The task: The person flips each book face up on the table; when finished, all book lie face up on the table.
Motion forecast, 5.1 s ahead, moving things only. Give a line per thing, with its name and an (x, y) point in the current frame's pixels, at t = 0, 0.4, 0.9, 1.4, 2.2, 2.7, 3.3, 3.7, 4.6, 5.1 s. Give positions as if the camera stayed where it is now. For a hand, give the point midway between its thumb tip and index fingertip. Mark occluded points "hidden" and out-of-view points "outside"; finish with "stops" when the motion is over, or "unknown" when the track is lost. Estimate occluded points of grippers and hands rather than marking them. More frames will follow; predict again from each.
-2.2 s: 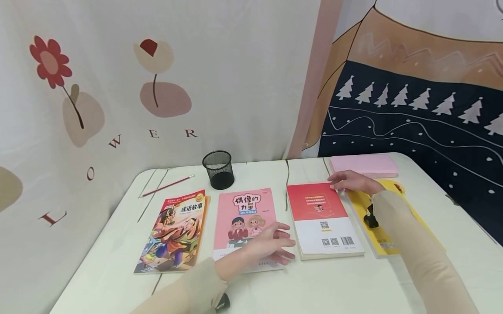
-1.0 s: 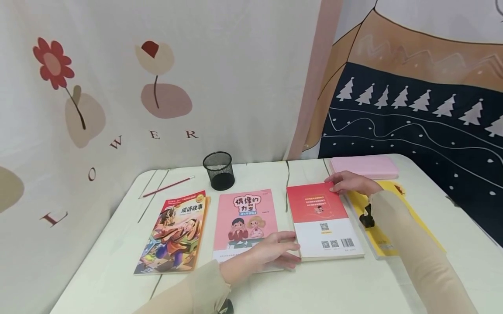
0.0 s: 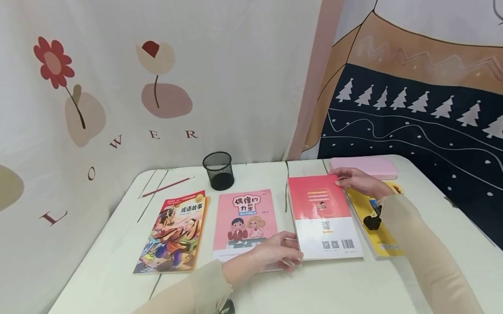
red and white book: (325, 215) (325, 215) (325, 213) (327, 209) (330, 202) (333, 203) (336, 207) (332, 207) (318, 201) (314, 200)
left hand: (295, 247) (298, 244) (296, 239) (292, 232) (293, 231) (294, 232) (298, 234) (296, 239) (299, 243) (300, 243)
right hand: (325, 180) (325, 180) (325, 180) (330, 174) (333, 160) (337, 162) (339, 162) (336, 161) (325, 156) (324, 154)

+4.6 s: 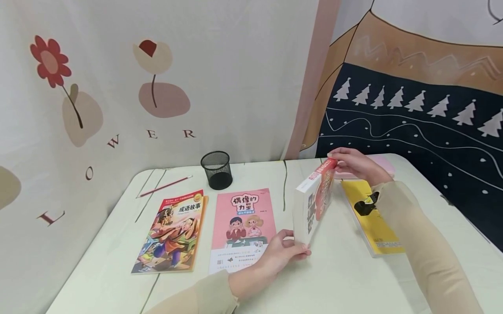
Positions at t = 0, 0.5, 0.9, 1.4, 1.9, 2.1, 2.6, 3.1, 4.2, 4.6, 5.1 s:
red and white book: (316, 200) (311, 198) (311, 202) (313, 208) (312, 211) (312, 212) (313, 213) (312, 215) (312, 216) (312, 216) (317, 217)
left hand: (297, 241) (298, 241) (304, 246) (324, 257) (329, 260) (330, 262) (336, 264) (333, 266) (287, 225) (280, 227) (287, 238)
right hand: (323, 155) (321, 153) (315, 154) (305, 160) (295, 167) (292, 170) (288, 176) (288, 179) (324, 183) (323, 189) (319, 189)

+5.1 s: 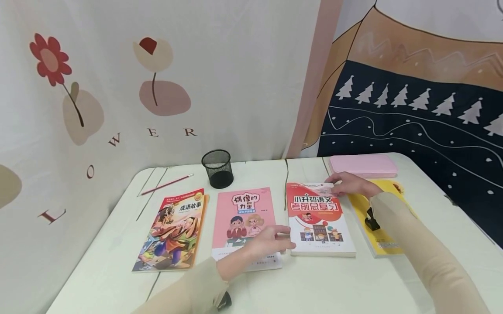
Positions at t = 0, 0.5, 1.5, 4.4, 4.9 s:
yellow book: (380, 222) (380, 222) (380, 222) (380, 222) (387, 214)
left hand: (287, 238) (291, 244) (298, 226) (390, 254) (389, 255)
right hand: (320, 188) (317, 190) (338, 179) unknown

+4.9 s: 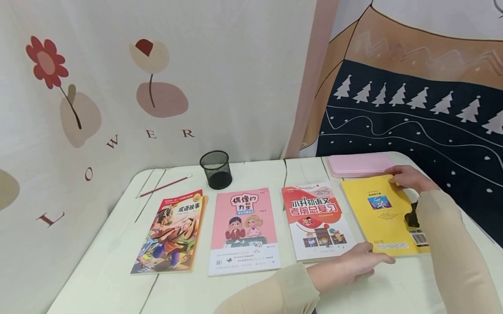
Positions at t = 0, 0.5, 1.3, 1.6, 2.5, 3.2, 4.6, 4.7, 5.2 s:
yellow book: (386, 214) (391, 213) (396, 210) (395, 210) (394, 211) (393, 212) (405, 196) stops
left hand: (388, 254) (389, 253) (379, 244) (377, 245) (379, 242) (376, 242) (358, 222) (359, 223) (363, 229)

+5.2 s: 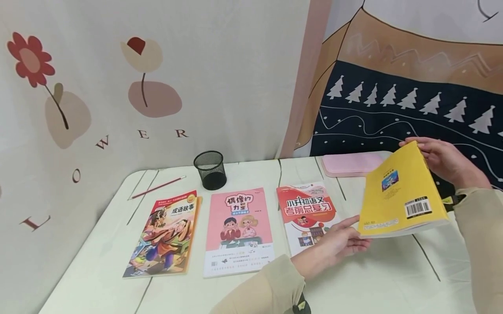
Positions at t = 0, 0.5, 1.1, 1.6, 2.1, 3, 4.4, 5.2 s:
yellow book: (401, 192) (403, 197) (395, 197) (388, 202) (385, 205) (387, 210) (388, 216) (390, 217)
left hand: (357, 227) (372, 240) (376, 246) (381, 246) (377, 244) (380, 251) (372, 236) (342, 206)

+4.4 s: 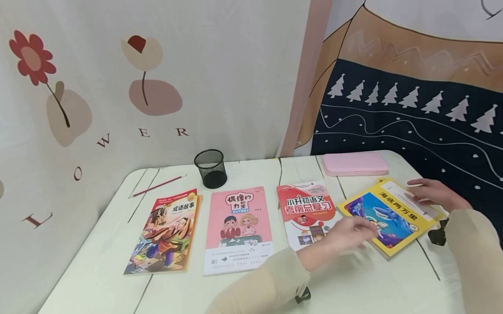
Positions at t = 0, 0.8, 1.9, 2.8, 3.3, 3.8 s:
left hand: (372, 235) (342, 205) (344, 214) (366, 247) (379, 258) unknown

